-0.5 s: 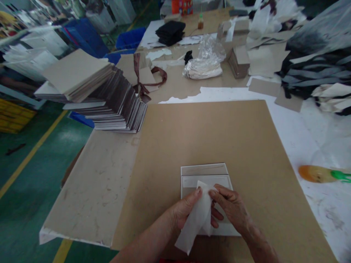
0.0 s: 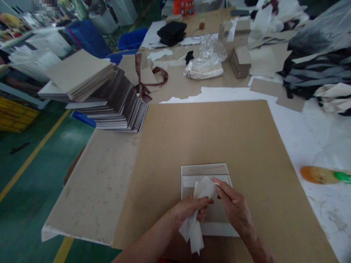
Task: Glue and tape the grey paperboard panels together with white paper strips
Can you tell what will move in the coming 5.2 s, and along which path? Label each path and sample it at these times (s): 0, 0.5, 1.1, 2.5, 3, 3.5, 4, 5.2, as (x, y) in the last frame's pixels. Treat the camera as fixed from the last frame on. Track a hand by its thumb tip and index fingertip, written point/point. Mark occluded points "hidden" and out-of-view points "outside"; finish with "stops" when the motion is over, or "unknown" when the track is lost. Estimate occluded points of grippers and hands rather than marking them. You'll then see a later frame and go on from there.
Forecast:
bunch of white paper strips: (196, 213) (184, 214) (171, 217) (179, 182) (179, 179) (180, 179) (179, 178) (176, 178)
single white paper strip: (205, 188) (197, 187) (197, 197) (204, 170) (205, 168) (205, 168) (205, 169) (199, 171)
left hand: (209, 200)/(210, 205) (193, 192)/(188, 195) (178, 201)/(175, 204) (186, 170)/(185, 172) (186, 169)/(185, 173) (186, 169)/(185, 173) (185, 169)/(184, 171) (183, 170)/(180, 171)
right hand: (218, 188)/(211, 179) (219, 184)/(217, 183) (217, 194)/(216, 196) (222, 166)/(227, 167) (223, 165)/(227, 165) (223, 165)/(227, 164) (222, 166)/(227, 165) (212, 168)/(211, 168)

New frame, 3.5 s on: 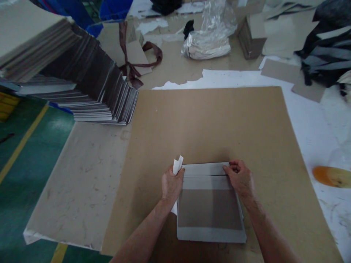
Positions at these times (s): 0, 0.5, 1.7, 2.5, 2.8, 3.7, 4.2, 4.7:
bunch of white paper strips: (176, 180) (175, 179) (171, 179) (173, 198) (173, 197) (170, 198) (172, 195) (172, 195)
left hand: (182, 169)/(181, 173) (182, 169)/(180, 170) (179, 170)/(176, 170) (182, 194)/(182, 180) (181, 194)/(182, 179) (179, 192)/(181, 180) (181, 191)/(180, 180) (177, 191)/(180, 180)
right hand: (226, 165)/(229, 163) (224, 165)/(229, 164) (213, 169)/(212, 168) (191, 185)/(186, 176) (187, 185)/(182, 182) (184, 184)/(178, 178) (201, 181)/(197, 170) (193, 183)/(189, 175)

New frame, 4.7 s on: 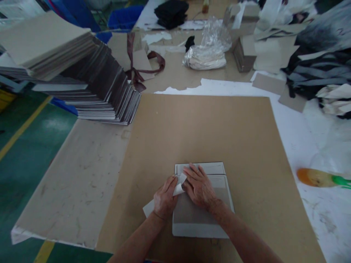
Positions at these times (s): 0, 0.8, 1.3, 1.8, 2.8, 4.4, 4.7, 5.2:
bunch of white paper strips: (169, 192) (168, 193) (166, 195) (160, 196) (165, 197) (166, 195) stops
left hand: (174, 189)/(178, 178) (175, 189)/(178, 178) (177, 189)/(179, 179) (167, 187)/(171, 181) (174, 190)/(176, 185) stops
right hand: (190, 181)/(186, 173) (209, 174)/(210, 167) (185, 180)/(180, 172) (184, 175)/(183, 177) (179, 175)/(183, 173) (183, 175)/(184, 173) (182, 175)/(184, 173) (182, 171)/(185, 172)

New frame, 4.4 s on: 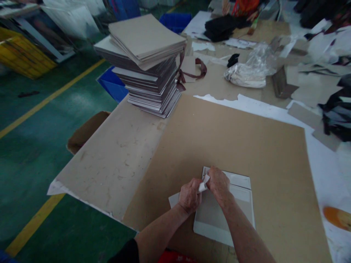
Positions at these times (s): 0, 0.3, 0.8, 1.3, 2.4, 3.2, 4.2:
bunch of white paper strips: (192, 191) (191, 192) (193, 191) (193, 191) (195, 199) (191, 210) (198, 189)
grey paperboard panel with white edges: (225, 211) (225, 211) (225, 211) (225, 211) (224, 214) (229, 228) (226, 226)
left hand: (200, 189)/(203, 185) (201, 189)/(203, 185) (201, 190)/(204, 185) (202, 190)/(204, 185) (200, 199)/(199, 204) (201, 202)/(198, 206) (206, 180)/(203, 181)
right hand: (210, 177)/(210, 176) (208, 177)/(210, 176) (208, 174)/(210, 175) (210, 177)/(209, 175) (250, 220)/(254, 213) (253, 216)/(256, 212) (243, 198)/(240, 194)

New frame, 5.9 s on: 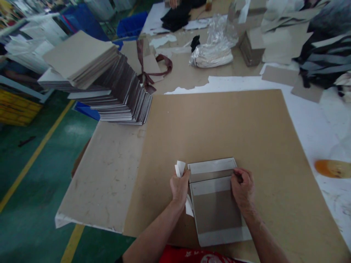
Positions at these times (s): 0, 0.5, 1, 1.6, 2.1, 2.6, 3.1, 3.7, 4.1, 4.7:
bunch of white paper strips: (182, 183) (183, 182) (178, 183) (179, 189) (179, 187) (180, 187) (180, 188) (180, 188) (181, 193) (180, 190)
left hand: (188, 171)/(187, 174) (187, 172)/(186, 171) (184, 172)/(182, 172) (183, 176)/(183, 176) (182, 175)/(183, 175) (183, 174)/(183, 175) (184, 174)/(183, 176) (184, 175)/(184, 177) (188, 182)/(186, 184) (184, 177)/(184, 178)
right hand: (235, 175)/(233, 171) (205, 179)/(203, 170) (193, 176)/(191, 170) (195, 169)/(192, 165) (194, 167)/(192, 167) (197, 175)/(194, 178) (197, 171)/(194, 174) (195, 175)/(196, 176) (197, 173)/(195, 174) (192, 175)/(194, 171)

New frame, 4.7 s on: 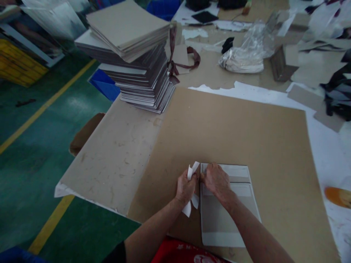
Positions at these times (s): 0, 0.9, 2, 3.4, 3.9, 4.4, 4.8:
bunch of white paper strips: (191, 186) (192, 187) (199, 183) (199, 184) (198, 186) (202, 182) (203, 180)
left hand: (198, 174)/(197, 175) (198, 175)/(198, 178) (201, 183)/(206, 179) (199, 186)/(203, 183) (201, 185)/(202, 185) (200, 185)/(204, 171) (200, 185)/(203, 170)
right hand: (204, 173)/(207, 171) (209, 172)/(208, 174) (209, 173)/(207, 171) (206, 175)/(205, 172) (207, 177)/(204, 172) (223, 176)/(221, 170) (245, 176)/(243, 171)

